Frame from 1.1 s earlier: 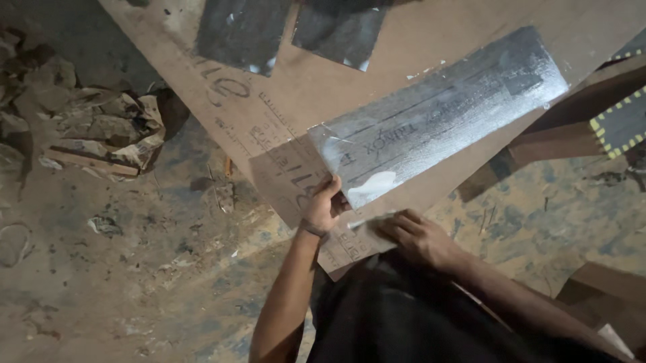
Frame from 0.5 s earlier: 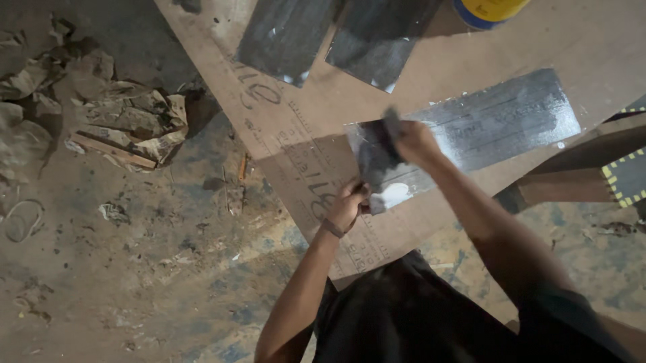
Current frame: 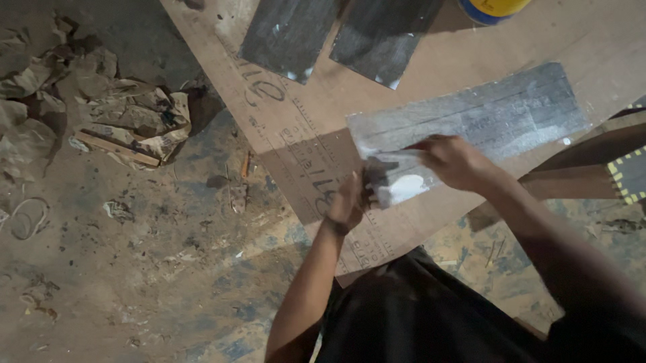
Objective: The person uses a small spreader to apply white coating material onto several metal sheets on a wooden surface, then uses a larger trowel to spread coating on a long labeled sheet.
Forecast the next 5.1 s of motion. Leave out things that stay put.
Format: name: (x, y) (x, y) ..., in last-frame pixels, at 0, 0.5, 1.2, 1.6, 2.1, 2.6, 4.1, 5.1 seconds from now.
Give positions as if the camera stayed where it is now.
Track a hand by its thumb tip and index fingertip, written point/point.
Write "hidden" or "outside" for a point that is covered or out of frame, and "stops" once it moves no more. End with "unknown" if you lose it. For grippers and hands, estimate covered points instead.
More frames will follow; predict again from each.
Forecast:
long labeled gray sheet: (469, 127) (467, 128) (478, 130) (454, 126) (437, 123) (455, 111) (457, 129) (445, 122)
small flat dark spreader: (402, 153) (403, 203) (417, 174) (377, 200) (400, 188) (420, 153) (380, 163) (384, 200)
left hand: (350, 178)/(374, 177) (366, 164)/(376, 162) (348, 183)/(359, 181) (348, 177)/(355, 179) (348, 176)/(358, 179) (346, 179)/(354, 178) (335, 163)/(373, 170) (354, 158)/(364, 158)
right hand: (419, 156)/(410, 152) (413, 214)/(412, 196) (442, 182)/(434, 178) (391, 202)/(388, 200) (417, 207)/(410, 188) (438, 152)/(435, 154) (398, 159)/(398, 153) (424, 221)/(410, 207)

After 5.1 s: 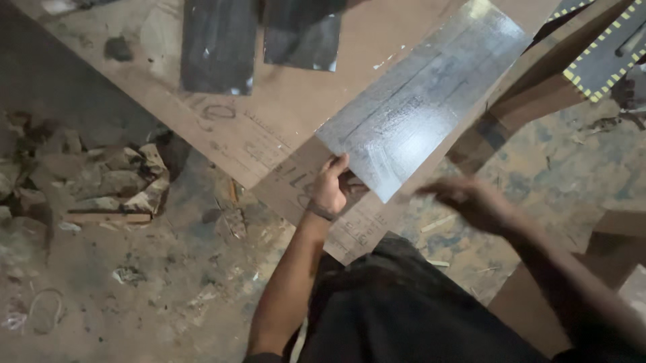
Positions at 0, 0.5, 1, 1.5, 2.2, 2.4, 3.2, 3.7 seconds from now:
long labeled gray sheet: (424, 101) (425, 100) (421, 107) (425, 105) (406, 124) (404, 130) (398, 232) (398, 232)
small flat dark spreader: (385, 189) (392, 207) (392, 160) (368, 220) (452, 241) (464, 229) (511, 249) (431, 300)
left hand: (345, 155)/(355, 152) (338, 156)/(351, 151) (337, 163)/(344, 162) (340, 161)/(347, 156) (301, 189)/(312, 183) (301, 199)/(307, 197) (452, 297)/(447, 275) (435, 320)/(434, 308)
right hand: (429, 201)/(412, 192) (401, 217)/(396, 203) (421, 158)/(416, 157) (384, 224)/(377, 216) (461, 246)/(451, 240) (480, 234)/(468, 226) (527, 267)/(515, 251) (444, 315)/(433, 306)

